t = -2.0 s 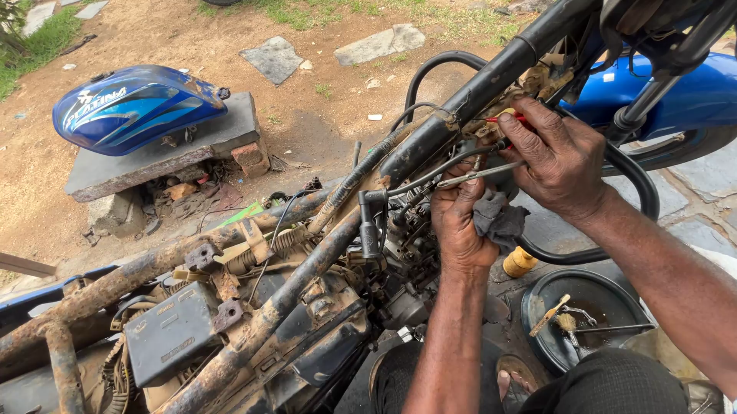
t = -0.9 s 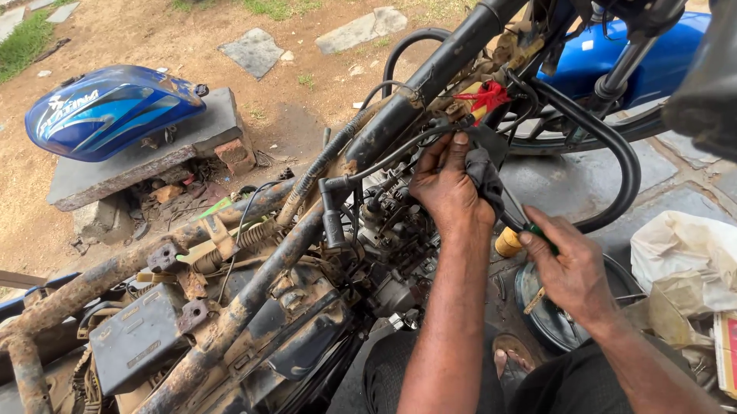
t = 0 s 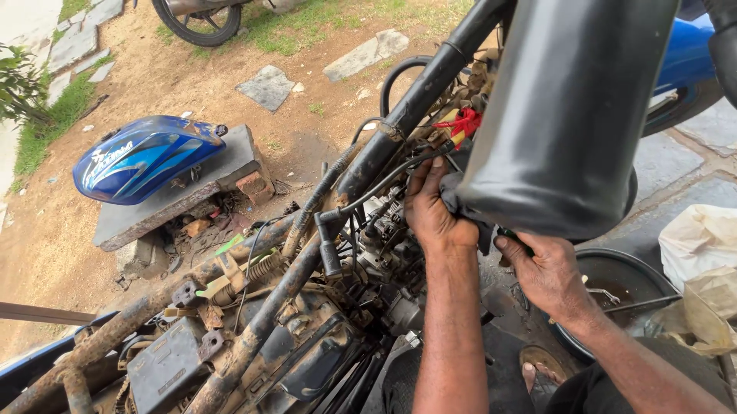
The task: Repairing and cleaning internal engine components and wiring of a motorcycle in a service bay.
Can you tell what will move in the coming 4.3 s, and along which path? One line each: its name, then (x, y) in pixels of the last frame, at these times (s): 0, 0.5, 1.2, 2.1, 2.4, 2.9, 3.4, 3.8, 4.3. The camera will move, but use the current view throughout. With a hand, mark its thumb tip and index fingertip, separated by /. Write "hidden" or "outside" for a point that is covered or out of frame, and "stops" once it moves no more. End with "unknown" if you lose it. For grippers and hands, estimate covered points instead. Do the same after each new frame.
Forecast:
green-handled screwdriver: (503, 231) (471, 181) (452, 168) (500, 247) (492, 229) (480, 210) (486, 235) (503, 234) (465, 229)
dark grey rag: (458, 198) (474, 212) hidden (484, 220) (484, 228) (483, 247) (488, 267) (501, 265) (469, 260)
left hand: (437, 163)/(428, 155) (447, 175)/(436, 150) (451, 184)/(434, 159) (476, 174)/(475, 169) (471, 168)/(467, 173) (488, 191)/(478, 193) (483, 213)/(479, 215) (486, 195)/(487, 196) (458, 193)/(466, 196)
right hand: (499, 243)/(498, 225) (498, 245)/(501, 218) (488, 247)/(487, 244) (507, 225)/(495, 243) (510, 225)/(497, 244) (644, 275)/(638, 266) (572, 355)/(576, 346) (623, 338)/(617, 331) (490, 181)/(485, 150)

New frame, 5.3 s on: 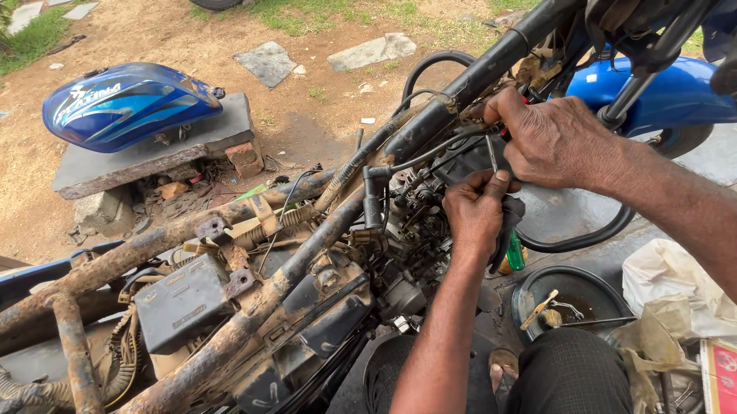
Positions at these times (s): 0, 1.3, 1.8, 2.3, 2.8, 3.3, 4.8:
dark grey rag: (509, 224) (511, 218) (506, 227) (510, 227) (496, 228) (500, 219) (499, 204)
left hand: (505, 172)/(510, 176) (509, 169)/(505, 183) (507, 174)/(509, 183) (508, 170)/(513, 179) (489, 162)/(468, 140) (479, 159)/(465, 125) (485, 163)/(449, 130)
right hand: (520, 142)/(503, 109) (510, 224)/(517, 206) (514, 238)/(521, 226) (525, 226)/(528, 219) (514, 223)/(507, 229) (517, 219)/(503, 213) (503, 218)/(506, 209)

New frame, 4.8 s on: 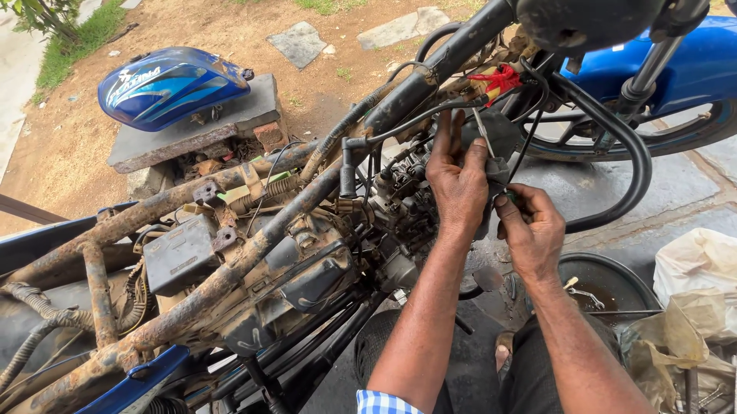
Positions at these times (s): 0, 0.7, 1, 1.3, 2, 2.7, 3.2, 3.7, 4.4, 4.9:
green-handled screwdriver: (494, 163) (498, 166) (489, 179) (490, 177) (492, 178) (509, 184) (512, 179) (515, 174) (515, 175) (508, 175)
dark grey rag: (493, 184) (494, 189) (493, 179) (485, 194) (483, 217) (487, 248) (578, 228) (539, 207) (527, 193) (531, 238)
left hand: (478, 141)/(443, 108) (498, 137)/(467, 101) (495, 139)/(464, 101) (490, 139)/(460, 100) (488, 158)/(485, 140) (507, 162)/(510, 168) (507, 154)/(510, 159) (516, 184)/(526, 183) (546, 184)/(555, 193) (543, 171)/(542, 162)
right hand: (499, 199)/(505, 191) (501, 200)/(519, 182) (506, 196)/(495, 189) (510, 190)/(490, 204) (517, 186)/(490, 206) (487, 232)/(501, 202) (612, 222)/(607, 218) (526, 212)/(551, 190) (524, 201)/(520, 193) (522, 205)/(502, 201)

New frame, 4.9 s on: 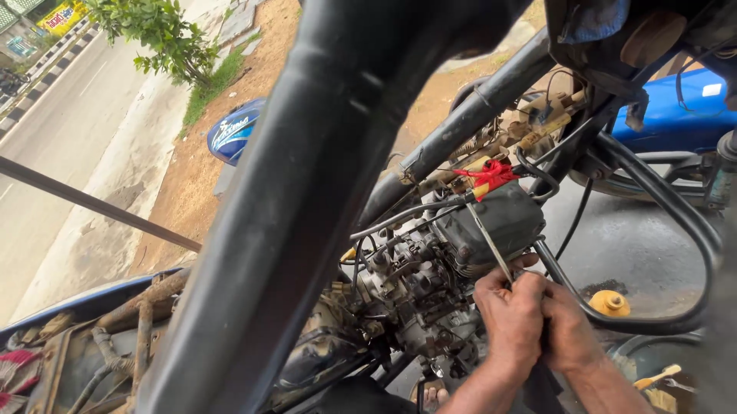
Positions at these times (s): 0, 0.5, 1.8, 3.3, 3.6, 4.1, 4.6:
green-handled screwdriver: (507, 270) (503, 267) (510, 273) (569, 308) (573, 306) (568, 312) (559, 290)
dark grey rag: (541, 345) (525, 308) (528, 381) (589, 341) (600, 339) (592, 340) (570, 350)
left hand: (533, 280)/(540, 265) (506, 251)/(546, 266) (539, 275)/(535, 297) (525, 231)/(531, 211) (514, 229)/(524, 209) (532, 239)/(546, 237) (537, 229)/(551, 233)
right hand: (532, 303)/(511, 292) (520, 300)/(528, 289) (524, 284)/(508, 297) (566, 344)/(605, 315) (579, 338)/(619, 313) (585, 336)/(570, 324) (580, 301)/(557, 308)

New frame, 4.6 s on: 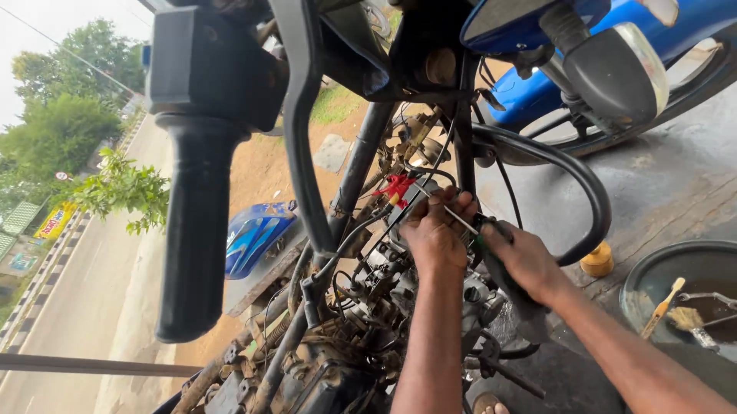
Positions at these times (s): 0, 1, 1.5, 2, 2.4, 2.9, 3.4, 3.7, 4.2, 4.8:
green-handled screwdriver: (470, 228) (457, 220) (463, 227) (460, 224) (458, 238) (459, 234) (493, 302) (499, 306) (487, 304) (363, 326)
dark grey rag: (501, 267) (496, 278) (484, 244) (501, 301) (508, 319) (507, 211) (489, 193) (470, 180) (481, 193) (414, 275)
left hand: (431, 193)/(444, 192) (458, 217)/(469, 212) (442, 249)/(479, 198) (469, 215)/(490, 228) (469, 221)/(483, 229) (455, 218)/(483, 224) (492, 283)/(515, 316) (502, 284)/(515, 320) (492, 289)/(509, 320) (367, 314)/(393, 317)
right hand: (486, 228)/(483, 243) (471, 235)/(466, 246) (469, 238)/(481, 242) (479, 228)/(467, 248) (477, 243)/(465, 262) (503, 192)/(507, 194) (431, 150)/(429, 144) (421, 164)/(419, 154) (424, 180)/(426, 175) (372, 247)/(373, 231)

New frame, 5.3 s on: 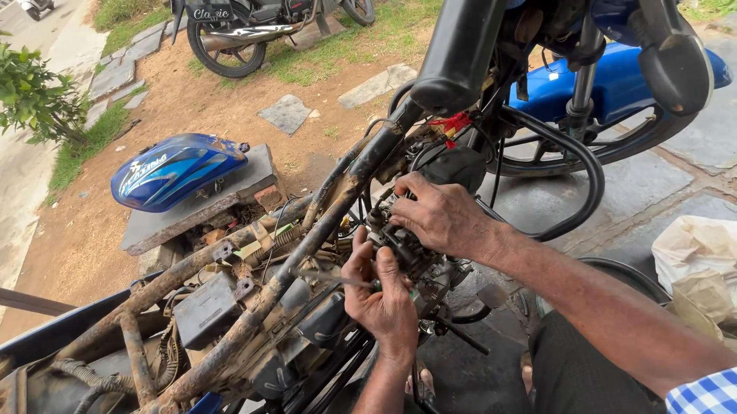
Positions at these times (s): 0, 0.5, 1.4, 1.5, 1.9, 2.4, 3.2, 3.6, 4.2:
green-handled screwdriver: (366, 284) (402, 248) (477, 260) (481, 255) (492, 245) (435, 311) (469, 341) (540, 317) (434, 190)
dark grey rag: (417, 247) (472, 268) (514, 262) (528, 248) (507, 252) (463, 333) (492, 360) (560, 328) (440, 188)
folded white paper piece: hidden hidden hidden hidden hidden outside (642, 365) (596, 317) (523, 141)
left hand: (383, 254)/(373, 247) (418, 234)/(403, 218) (506, 248)/(512, 261) (506, 238)/(512, 242) (516, 241)/(516, 252) (461, 321)/(462, 318) (506, 358)/(509, 346) (594, 319)/(584, 309) (458, 176)/(458, 163)
right hand: (391, 221)/(396, 208) (432, 220)/(435, 207) (507, 263)/(505, 237) (518, 252)/(518, 231) (529, 276)/(524, 236) (736, 405)/outside (632, 376)/(633, 365) (565, 347)/(556, 317) (521, 164)/(518, 157)

